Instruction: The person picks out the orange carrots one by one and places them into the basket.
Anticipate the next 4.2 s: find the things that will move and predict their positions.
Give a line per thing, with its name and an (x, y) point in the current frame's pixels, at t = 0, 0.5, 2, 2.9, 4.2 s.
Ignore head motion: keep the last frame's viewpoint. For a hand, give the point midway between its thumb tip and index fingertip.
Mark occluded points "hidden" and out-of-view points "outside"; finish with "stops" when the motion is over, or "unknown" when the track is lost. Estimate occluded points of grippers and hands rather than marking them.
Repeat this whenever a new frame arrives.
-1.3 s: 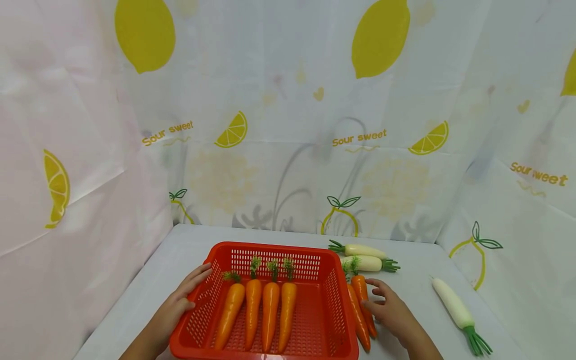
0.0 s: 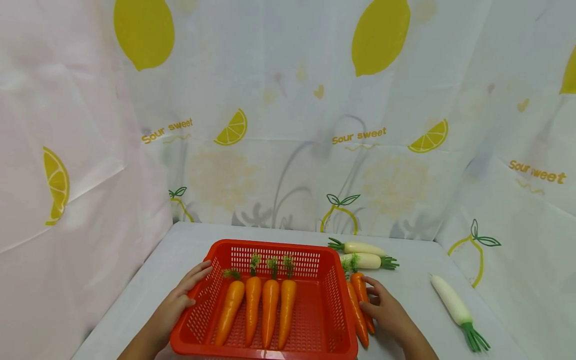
orange carrot: (364, 298) (363, 297) (366, 290) (359, 277) (324, 280)
right hand: (355, 291) (356, 291) (362, 281) (354, 266) (315, 268)

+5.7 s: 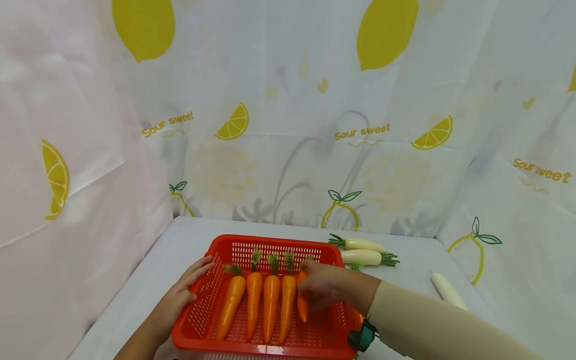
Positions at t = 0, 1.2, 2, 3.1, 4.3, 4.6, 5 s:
orange carrot: (303, 295) (301, 308) stops
right hand: (291, 280) (287, 281) (296, 256) (339, 264) (349, 283) (347, 286) (347, 289)

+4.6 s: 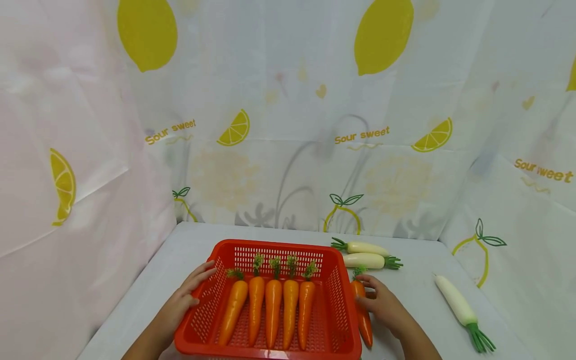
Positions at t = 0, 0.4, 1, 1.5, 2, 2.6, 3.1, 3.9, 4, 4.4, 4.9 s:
orange carrot: (362, 312) (362, 312) (363, 312) (363, 310) (363, 308) (364, 307) (364, 306) (364, 303) (365, 302) (365, 298) (359, 290)
right hand: (350, 290) (350, 292) (352, 294) (354, 292) (355, 292) (356, 289) (357, 288) (357, 284) (357, 283) (358, 279) (351, 269)

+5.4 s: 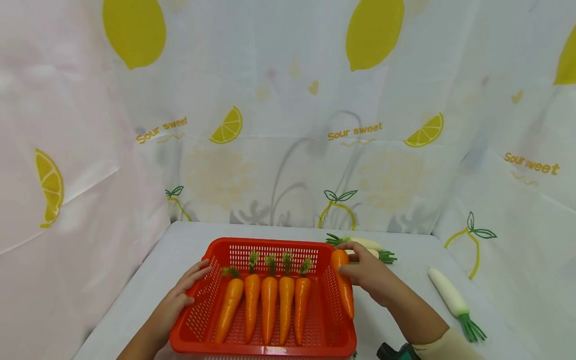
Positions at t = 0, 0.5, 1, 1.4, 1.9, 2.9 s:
orange carrot: (343, 280) (325, 279) (321, 279) (319, 283) (319, 286) (318, 304)
right hand: (332, 260) (315, 261) (311, 262) (308, 266) (308, 269) unknown

